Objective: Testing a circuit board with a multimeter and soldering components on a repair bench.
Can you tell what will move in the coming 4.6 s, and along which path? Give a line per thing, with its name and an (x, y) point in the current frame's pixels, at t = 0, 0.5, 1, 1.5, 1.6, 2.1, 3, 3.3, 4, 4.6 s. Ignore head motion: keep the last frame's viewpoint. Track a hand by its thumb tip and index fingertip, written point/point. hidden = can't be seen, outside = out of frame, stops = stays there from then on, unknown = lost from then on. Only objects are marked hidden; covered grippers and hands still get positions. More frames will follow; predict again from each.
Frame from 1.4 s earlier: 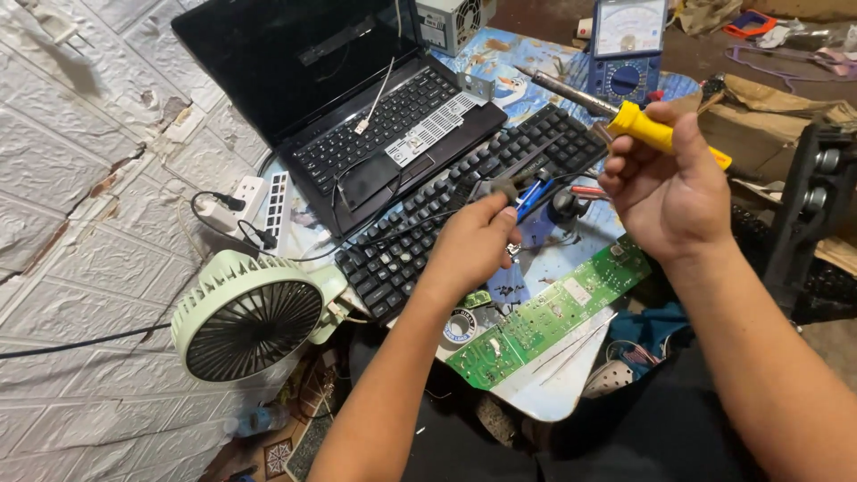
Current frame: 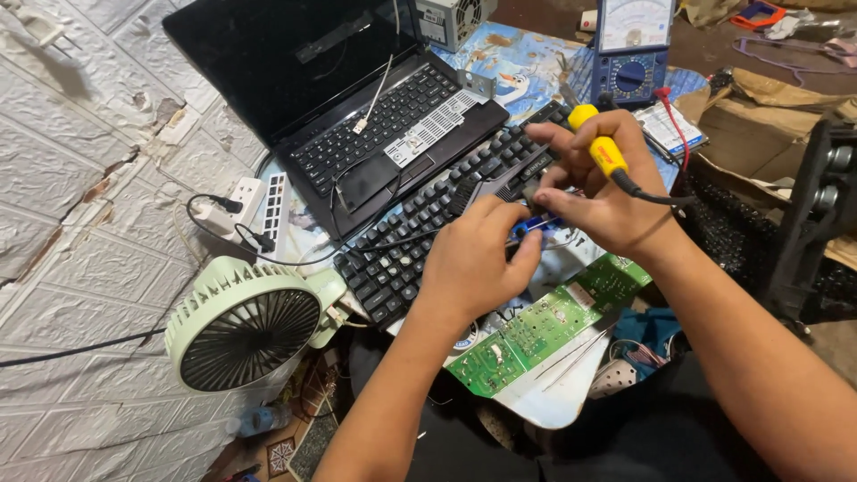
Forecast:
yellow-handled soldering iron: (592, 129) (613, 131) (618, 130) (625, 131) (624, 132) (632, 132) (626, 110) (571, 85) (556, 24) (516, 20)
blue hand tool: (530, 225) (539, 223) (541, 224) (548, 222) (548, 222) (548, 228) (542, 223) (498, 220) (468, 219) (446, 269)
small dark green circuit board: hidden hidden hidden (545, 185) (545, 186) (546, 188) (543, 175) (529, 224) stops
left hand: (535, 236)/(526, 218) (535, 235)/(534, 215) (522, 242)/(553, 220) (541, 237)/(547, 209) (540, 237)/(548, 211) (519, 243)/(553, 218) (507, 254)/(539, 235) (480, 252)/(497, 232) (460, 256)/(459, 217) (451, 293)/(446, 271)
right hand: (544, 196)/(580, 148) (555, 196)/(604, 149) (557, 196)/(609, 149) (556, 193)/(609, 151) (557, 195)/(609, 153) (563, 194)/(620, 153) (555, 173)/(606, 127) (576, 95)/(555, 105) (583, 12)/(556, 20) (533, 7)/(516, 24)

